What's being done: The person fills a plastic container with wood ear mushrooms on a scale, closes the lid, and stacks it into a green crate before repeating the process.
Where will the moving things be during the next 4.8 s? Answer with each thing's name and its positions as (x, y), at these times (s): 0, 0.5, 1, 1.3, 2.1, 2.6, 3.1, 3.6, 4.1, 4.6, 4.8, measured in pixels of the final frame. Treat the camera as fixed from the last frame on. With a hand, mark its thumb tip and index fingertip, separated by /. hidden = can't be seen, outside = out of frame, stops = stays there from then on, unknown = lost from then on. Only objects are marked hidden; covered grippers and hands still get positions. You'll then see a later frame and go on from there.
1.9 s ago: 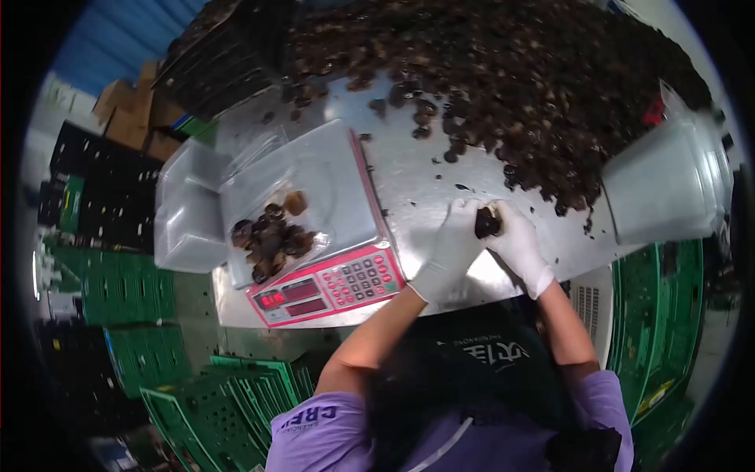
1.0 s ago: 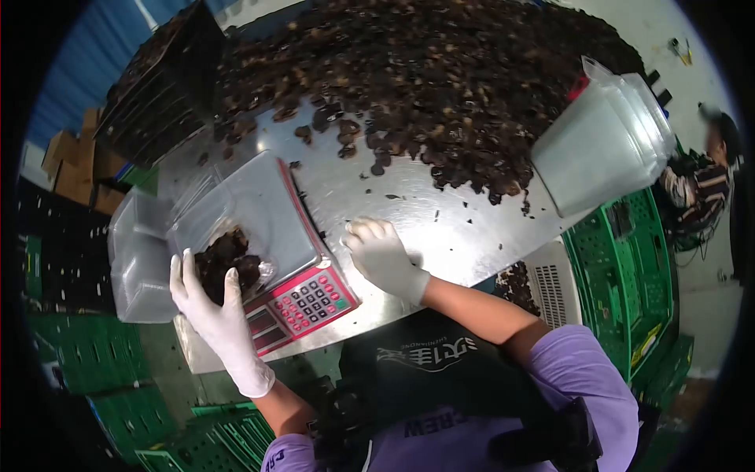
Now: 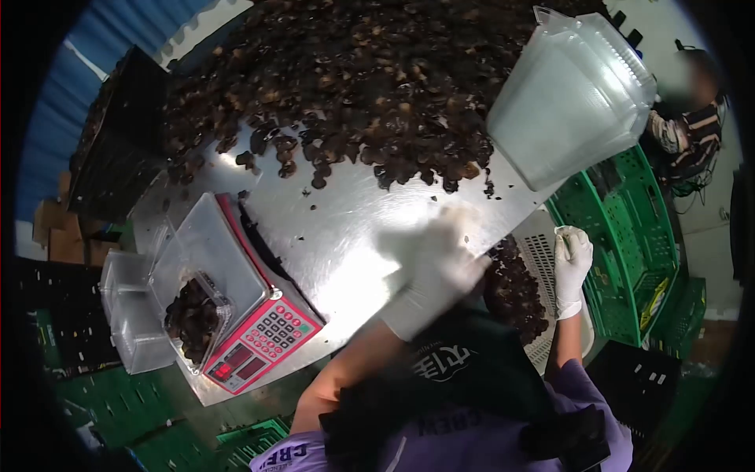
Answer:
white perforated plastic basket: (527, 287) (533, 284) (533, 261) stops
oval wood ear mushroom: hidden hidden hidden hidden (369, 222) (372, 221) (354, 263) stops
dark lobed wood ear mushroom: hidden hidden hidden hidden (417, 231) (419, 228) (413, 239) (413, 239) (394, 229) stops
small curled wood ear mushroom: hidden hidden hidden hidden (340, 216) (340, 216) (340, 216) (335, 207) (384, 258) stops
small brown wood ear mushroom: hidden hidden hidden hidden hidden hidden hidden hidden (409, 176) (430, 215) (435, 205)
small dark wood ear mushroom: hidden hidden hidden hidden hidden hidden hidden hidden hidden (347, 242) (382, 273)
left hand: (477, 249)/(464, 205) (504, 307)/(497, 264) (403, 222)/(361, 194) (467, 269)/(466, 256) (375, 263)/(358, 236) (372, 232)/(357, 198) (357, 267)/(349, 260) (337, 207)/(326, 204) (367, 187)/(359, 175) (349, 247)/(343, 228) (349, 241)/(344, 232)
right hand: (559, 239)/(561, 235) (528, 223)/(532, 220) (446, 150)/(456, 119) (352, 192)/(349, 158) (517, 211)/(514, 195) (417, 234)/(417, 209) (425, 217)/(423, 213) (426, 250)/(426, 230) (412, 181)/(407, 160) (430, 216)/(422, 203) (430, 213)/(423, 194)

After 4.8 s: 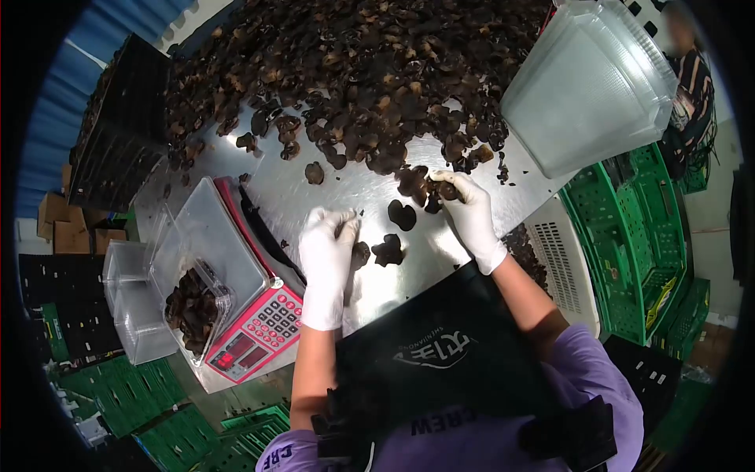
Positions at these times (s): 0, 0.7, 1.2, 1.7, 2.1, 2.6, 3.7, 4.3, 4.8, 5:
large brown wood ear mushroom: (412, 184) (412, 184) (425, 190) (451, 194) (500, 191) (511, 221) (356, 240) (348, 206) (326, 237) (340, 256)
small brown wood ear mushroom: (446, 190) (503, 185) hidden hidden hidden hidden hidden hidden hidden hidden
left hand: (354, 226)/(349, 217) (361, 208)/(357, 209) (494, 301)/(511, 289) (467, 281)/(476, 272) (448, 230)/(443, 223) (431, 224)/(420, 200) (368, 231)/(356, 204) (335, 208)/(354, 195) (321, 233)/(317, 218) (356, 257)/(322, 232)
right hand: (441, 198)/(433, 178) (494, 191)/(490, 170) (437, 181)/(442, 174) (463, 176)/(462, 183) (501, 174)/(492, 173) (524, 201)/(517, 204) (377, 233)/(376, 241) (548, 260)/(560, 249) (406, 221)/(401, 191) (400, 217)/(399, 196)

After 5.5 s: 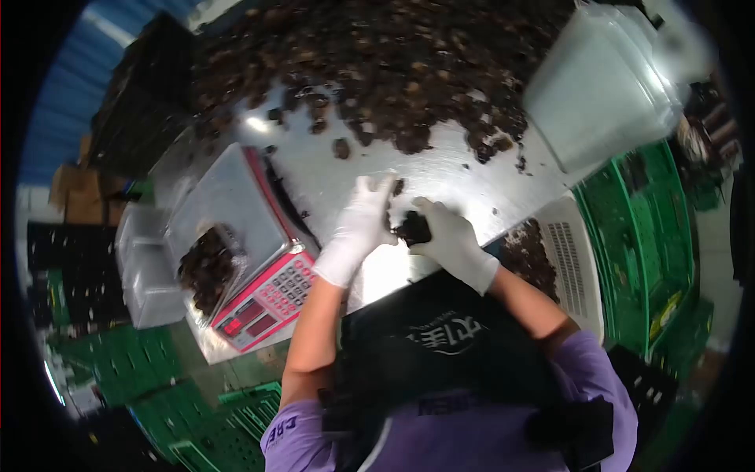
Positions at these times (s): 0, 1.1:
left hand: (394, 241)/(391, 177) (205, 283)/(174, 264)
right hand: (416, 244)/(418, 204) (209, 275)/(179, 235)

